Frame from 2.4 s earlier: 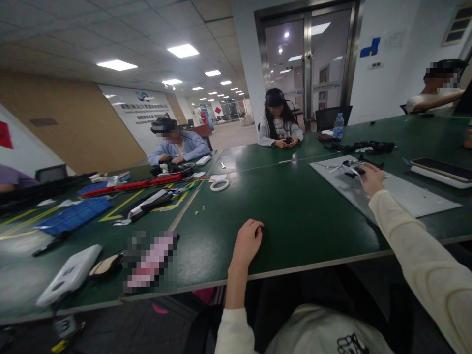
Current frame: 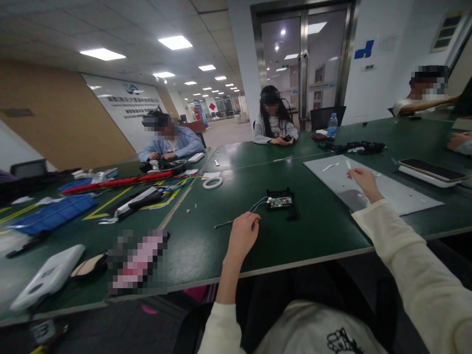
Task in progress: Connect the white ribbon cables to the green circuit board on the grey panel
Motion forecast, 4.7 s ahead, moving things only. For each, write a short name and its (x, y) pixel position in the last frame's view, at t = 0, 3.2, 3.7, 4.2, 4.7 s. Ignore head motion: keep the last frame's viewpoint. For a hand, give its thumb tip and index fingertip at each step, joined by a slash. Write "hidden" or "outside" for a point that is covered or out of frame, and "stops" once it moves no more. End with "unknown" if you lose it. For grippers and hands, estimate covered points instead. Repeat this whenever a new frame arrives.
white ribbon strip: (330, 166) (330, 166) (330, 166) (324, 164) (273, 176)
white ribbon strip: (376, 175) (271, 202) stops
white ribbon strip: (349, 166) (264, 208) (263, 204) (262, 201) (266, 207)
left hand: (256, 221)/(262, 220) (278, 198)/(277, 195) stops
right hand: (349, 171)/(348, 176) (287, 186)/(282, 181) (335, 157)/(329, 159) (327, 158)/(328, 159) (279, 185)/(273, 185)

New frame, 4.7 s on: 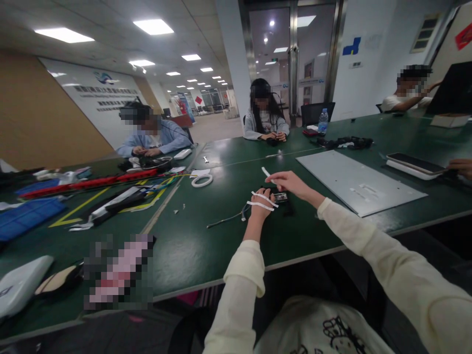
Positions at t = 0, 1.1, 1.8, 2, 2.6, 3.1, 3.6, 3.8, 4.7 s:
green circuit board with black frame and wires: (280, 198) (280, 198) (280, 198) (280, 198) (278, 196) (278, 194) (266, 179) (265, 177) (279, 189)
grey panel: (358, 181) (358, 181) (358, 181) (358, 181) (358, 180) (349, 180) (318, 187) (302, 194) (286, 197)
white ribbon strip: (266, 173) (257, 194) (262, 197) (262, 198) (262, 198) (262, 194) (245, 184) (242, 182) (259, 192)
white ribbon strip: (265, 199) hidden (260, 202) (260, 203) (259, 202) (259, 198) (242, 189) (239, 187) (254, 196)
white ribbon strip: (261, 206) hidden (257, 205) (257, 207) (256, 206) (255, 203) (238, 194) (235, 192) (251, 199)
right hand: (273, 182)/(267, 182) (266, 204)/(252, 201) (304, 171)/(301, 166) (324, 175)/(329, 172) (324, 177)/(328, 176) (317, 180)/(320, 177) (293, 196)/(292, 187) (287, 209)/(283, 197) (316, 193)/(313, 184)

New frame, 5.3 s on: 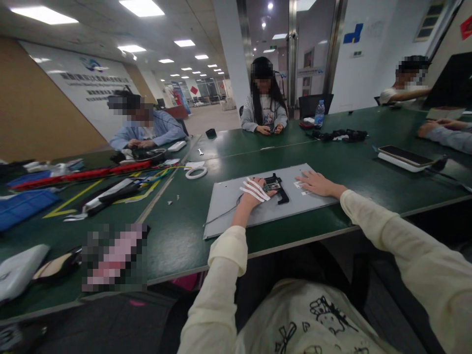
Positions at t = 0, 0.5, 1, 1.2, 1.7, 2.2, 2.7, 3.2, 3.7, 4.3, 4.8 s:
white ribbon strip: (258, 188) (257, 190) (256, 191) (257, 190) (259, 175) (260, 182) (271, 170) (274, 174) (266, 167) (271, 175) hidden
white ribbon strip: (254, 191) (254, 193) (253, 193) (253, 193) (259, 179) (257, 184) (255, 185) (258, 184) (253, 184) (259, 185) (258, 185)
white ribbon strip: (251, 194) (251, 196) (250, 196) (249, 196) (257, 182) (256, 188) (253, 190) (255, 188) (251, 189) (255, 189) (255, 188)
left hand: (274, 192)/(266, 186) (273, 193)/(266, 185) (272, 195)/(266, 186) (272, 193)/(267, 184) (264, 169)/(265, 163) (264, 177)/(264, 174) (262, 176)/(260, 158) (264, 177)/(268, 175) (256, 176)/(254, 163) (263, 183)/(266, 175) (264, 183)/(265, 171)

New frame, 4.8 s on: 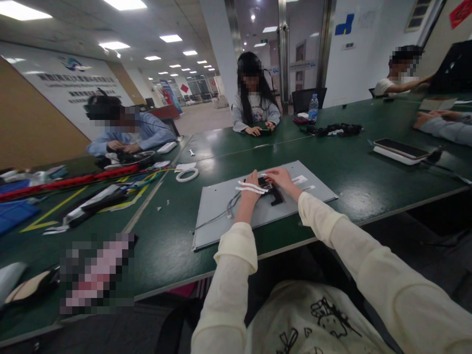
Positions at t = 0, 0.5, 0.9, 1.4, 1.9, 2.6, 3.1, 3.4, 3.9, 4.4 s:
white ribbon strip: (253, 186) (254, 186) (255, 186) (255, 186) (254, 185) (255, 183) (253, 184) (250, 183) (246, 181) (263, 178)
white ribbon strip: (249, 190) (251, 190) (251, 189) (251, 189) (251, 188) (251, 187) (249, 187) (247, 188) (246, 188) (233, 190)
left hand: (259, 184)/(259, 171) (261, 184)/(262, 176) (263, 185)/(262, 178) (263, 186)/(262, 180) (264, 186)/(262, 183) (264, 186)/(263, 183) (261, 186)/(262, 184) (257, 181)/(256, 172) (252, 177)/(249, 165) (247, 168)/(256, 171)
right hand: (267, 175)/(266, 174) (268, 176)/(266, 175) (269, 176)/(266, 176) (269, 177)/(266, 176) (274, 176)/(270, 176) (276, 181)/(275, 178) (279, 183)/(281, 179) (276, 177)/(275, 175) (262, 181)/(265, 188) (271, 175)/(276, 182)

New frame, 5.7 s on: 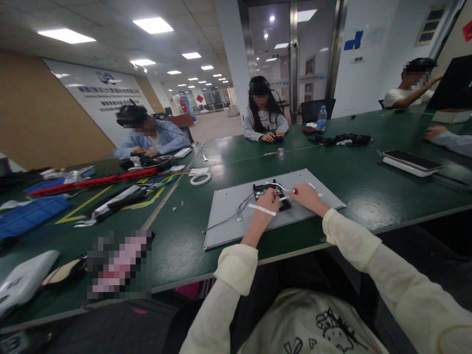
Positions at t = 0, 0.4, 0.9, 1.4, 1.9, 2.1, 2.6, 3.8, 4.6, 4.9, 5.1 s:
white ribbon strip: (262, 209) (263, 209) (265, 210) (266, 209) (261, 210) (261, 210) (262, 211) (240, 202) (241, 203) (244, 209) (244, 209)
left hand: (276, 198)/(276, 196) (275, 199)/(275, 197) (276, 201)/(275, 197) (278, 202)/(276, 198) (272, 204)/(269, 198) (270, 204)/(270, 199) (272, 206)/(271, 200) (231, 196)/(234, 192) (231, 197)/(234, 191) (240, 202)/(239, 196) (240, 205)/(239, 198)
right hand: (288, 192)/(294, 196) (288, 193)/(294, 197) (289, 195)/(294, 199) (289, 197)/(295, 199) (296, 195)/(300, 195) (293, 191)/(294, 192) (271, 210)/(277, 223) (251, 211)/(252, 219) (248, 209)/(249, 216) (250, 211)/(252, 218) (250, 212)/(252, 220)

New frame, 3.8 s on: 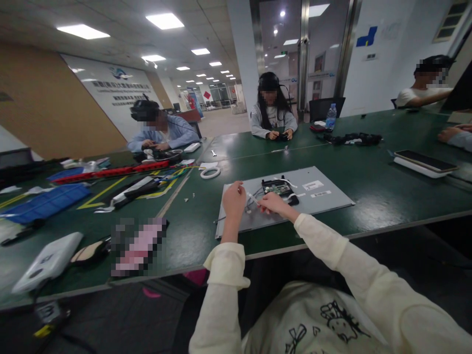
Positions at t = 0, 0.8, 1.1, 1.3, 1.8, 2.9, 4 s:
green circuit board with black frame and wires: (278, 189) (278, 189) (278, 189) (278, 189) (278, 189) (278, 189) (318, 169)
grey panel: (280, 200) (280, 200) (280, 200) (280, 200) (280, 200) (280, 199) (324, 178)
white ribbon strip: (289, 183) (289, 183) (289, 183) (289, 183) (289, 183) (289, 183) (331, 165)
white ribbon strip: (296, 195) (296, 195) (296, 195) (296, 195) (296, 195) (296, 195) (335, 180)
white ribbon strip: (249, 195) (249, 196) (253, 201) (253, 202) (250, 201) (252, 202) (294, 165)
left hand: (241, 188)/(243, 184) (241, 189)/(244, 184) (248, 195)/(248, 189) (249, 197)/(248, 191) (250, 200)/(250, 192) (244, 191)/(243, 186) (239, 193)/(238, 188)
right hand: (259, 204)/(260, 211) (256, 201)/(257, 208) (259, 203)/(260, 210) (259, 204)/(260, 211) (256, 205)/(260, 213) (276, 222)/(264, 206) (306, 185)/(311, 176)

